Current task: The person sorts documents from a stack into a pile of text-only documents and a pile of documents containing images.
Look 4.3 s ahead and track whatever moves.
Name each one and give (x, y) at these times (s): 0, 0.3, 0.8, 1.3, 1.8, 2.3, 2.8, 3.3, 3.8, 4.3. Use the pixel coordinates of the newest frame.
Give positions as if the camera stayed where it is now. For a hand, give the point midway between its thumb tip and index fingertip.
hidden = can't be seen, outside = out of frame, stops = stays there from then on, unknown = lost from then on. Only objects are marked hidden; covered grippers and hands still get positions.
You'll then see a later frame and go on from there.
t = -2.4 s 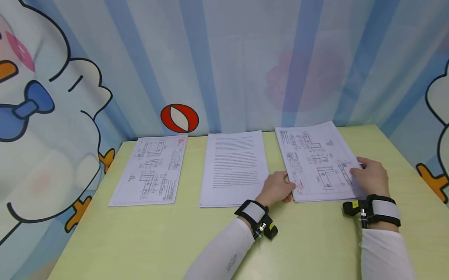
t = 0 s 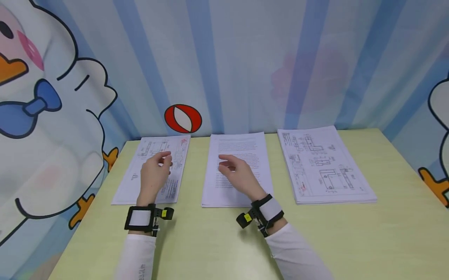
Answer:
technical drawing document: (154, 169) (154, 169) (154, 169) (154, 169) (157, 168) (171, 166) (176, 154) (193, 141) (212, 138) (240, 136)
left hand: (174, 152) (154, 157) (144, 174) (145, 176) (148, 176) (160, 175) (156, 165) (177, 156) (196, 157) (222, 157)
right hand: (219, 160) (202, 167) (187, 175) (187, 174) (189, 172) (186, 173) (196, 166) (217, 155) (237, 152) (263, 151)

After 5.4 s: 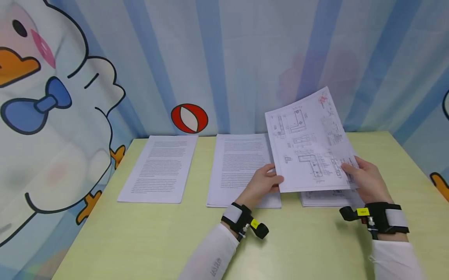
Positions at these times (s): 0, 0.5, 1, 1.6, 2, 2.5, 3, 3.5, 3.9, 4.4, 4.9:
technical drawing document: (311, 144) (327, 149) (330, 162) (329, 166) stops
left hand: (278, 168) (292, 175) (296, 181) (299, 189) (292, 181) (259, 159) (212, 158) (164, 159) (148, 165) (145, 171) (151, 172)
right hand: (333, 156) (351, 162) unknown

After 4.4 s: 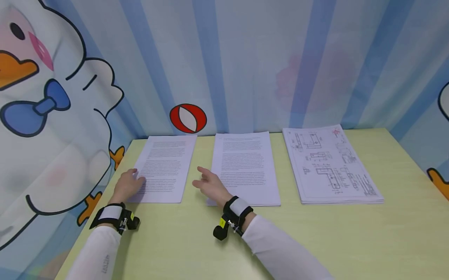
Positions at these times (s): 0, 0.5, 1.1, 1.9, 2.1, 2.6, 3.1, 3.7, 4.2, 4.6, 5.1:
text-only document: (161, 167) (161, 167) (165, 168) (171, 167) (172, 168) (176, 169) (175, 158) (179, 152) (178, 150) (191, 136) (240, 127)
left hand: (144, 171) (150, 172) (152, 174) (155, 175) (157, 174) (160, 175) (150, 166) (151, 155) (159, 153) (173, 138) (217, 132)
right hand: (197, 171) (190, 172) (193, 169) (195, 167) (196, 167) (193, 173) (197, 168) (205, 162) (205, 159) (216, 150) (260, 143)

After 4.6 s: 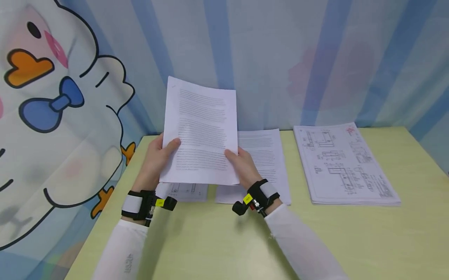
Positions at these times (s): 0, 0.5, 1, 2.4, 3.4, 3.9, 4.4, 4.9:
text-only document: (201, 134) (250, 125) (262, 149) (254, 164) stops
technical drawing document: (184, 191) (184, 191) (184, 191) (184, 191) (184, 191) (184, 191) (185, 167) (187, 169)
left hand: (182, 135) (226, 130) (238, 151) (214, 157) (162, 166) (166, 166) stops
right hand: (225, 148) (270, 141) (282, 154) (277, 161) (210, 161) (204, 163) (209, 164) (199, 175)

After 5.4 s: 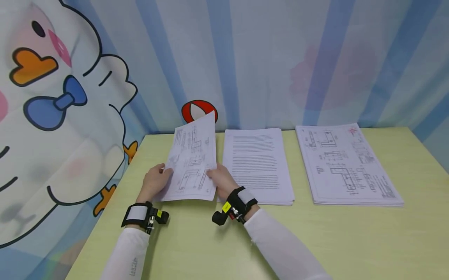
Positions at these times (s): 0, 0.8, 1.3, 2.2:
technical drawing document: (191, 159) (235, 143) (278, 139) (333, 152)
left hand: (171, 165) (212, 154) (250, 152) (301, 162)
right hand: (207, 164) (254, 149) (296, 145) (349, 155)

